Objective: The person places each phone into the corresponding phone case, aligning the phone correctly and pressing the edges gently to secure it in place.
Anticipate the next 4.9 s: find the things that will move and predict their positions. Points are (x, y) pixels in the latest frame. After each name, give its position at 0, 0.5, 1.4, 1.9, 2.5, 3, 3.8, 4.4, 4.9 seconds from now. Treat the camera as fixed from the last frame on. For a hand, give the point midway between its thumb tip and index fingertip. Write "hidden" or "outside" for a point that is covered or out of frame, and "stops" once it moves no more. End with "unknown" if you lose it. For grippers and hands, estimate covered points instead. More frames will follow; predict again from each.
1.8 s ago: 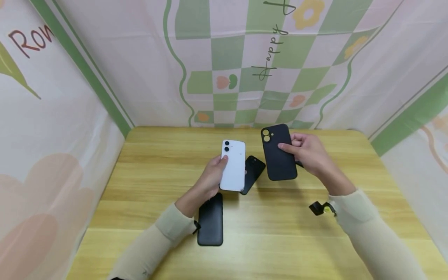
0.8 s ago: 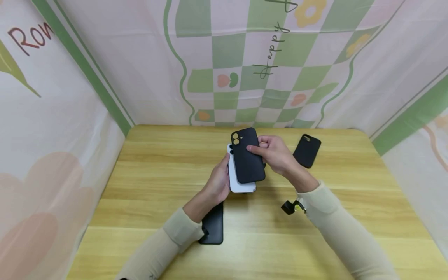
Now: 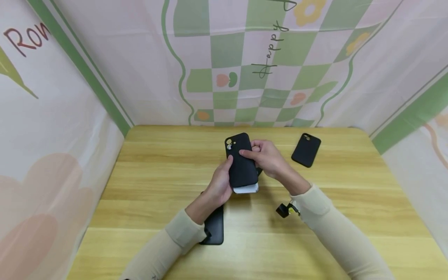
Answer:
white smartphone: (243, 169) (242, 169) (247, 174) (247, 176) stops
black phone case with vertical camera holes: (242, 160) (241, 162) (247, 170) (247, 174) (247, 176) stops
left hand: (245, 154) (244, 155) (253, 162) stops

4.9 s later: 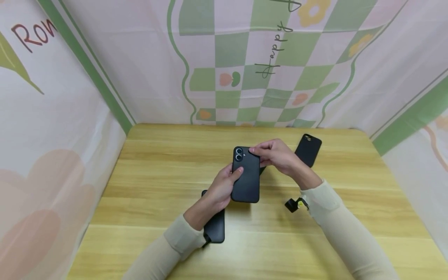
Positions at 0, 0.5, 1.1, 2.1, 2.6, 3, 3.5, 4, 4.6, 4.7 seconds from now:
white smartphone: (246, 175) (245, 175) (245, 176) (245, 178) (245, 179) (245, 179) (237, 169) (238, 170) stops
black phone case with vertical camera holes: (246, 175) (245, 175) (245, 176) (245, 178) (245, 179) (245, 179) (237, 169) (238, 170) stops
right hand: (260, 151) (260, 151) (259, 153) (259, 155) (259, 157) (259, 156) (258, 158) stops

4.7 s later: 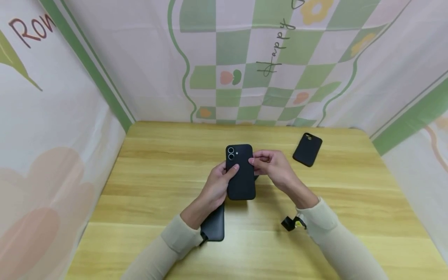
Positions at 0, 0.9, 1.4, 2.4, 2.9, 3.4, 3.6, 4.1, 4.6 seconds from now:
left hand: (249, 161) (246, 158) (243, 157) stops
right hand: (259, 159) (254, 170) (251, 174) (252, 181) stops

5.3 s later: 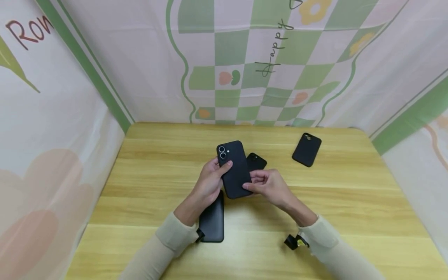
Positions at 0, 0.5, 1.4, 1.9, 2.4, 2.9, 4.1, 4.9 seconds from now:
white smartphone: (234, 170) (238, 179) (239, 168) (238, 166) (238, 167) (239, 167) (237, 159) (244, 172)
black phone case with vertical camera holes: (234, 170) (238, 179) (239, 168) (238, 166) (238, 167) (239, 167) (237, 159) (244, 172)
left hand: (241, 157) (240, 161) (232, 150) (228, 148) (227, 148) (228, 149) (232, 146) (248, 168)
right hand: (253, 183) (259, 185) (268, 176) (261, 178) (262, 179) (262, 179) (261, 174) (263, 179)

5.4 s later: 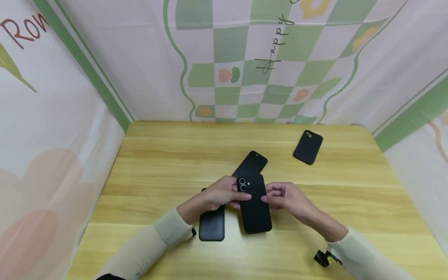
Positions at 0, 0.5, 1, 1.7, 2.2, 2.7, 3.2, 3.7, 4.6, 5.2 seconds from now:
white smartphone: (253, 203) (255, 217) (255, 220) stops
black phone case with vertical camera holes: (253, 203) (255, 217) (255, 220) stops
left hand: (261, 195) (264, 209) (262, 208) (260, 203) (257, 205) (256, 178) (253, 167) (260, 168) stops
right hand: (271, 198) (273, 215) (273, 215) (274, 211) (273, 212) (284, 194) (327, 151) (321, 150) (314, 149) (312, 150)

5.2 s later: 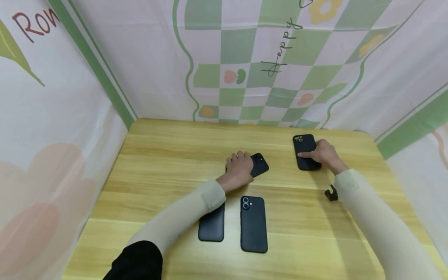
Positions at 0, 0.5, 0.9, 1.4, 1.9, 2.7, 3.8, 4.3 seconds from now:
black smartphone: (249, 167) (248, 168) (248, 168) (245, 162) (239, 160) (241, 160) hidden (247, 164)
black phone case with diagonal camera holes: (307, 152) (304, 150) (303, 151) (304, 152) (304, 148) (286, 146) (251, 154) (247, 156)
left hand: (260, 171) (259, 167) (259, 163) (258, 157) (253, 152) (248, 145) unknown
right hand: (314, 154) (316, 147) (313, 151) (314, 148) (310, 145) (294, 139) (260, 147) (257, 149)

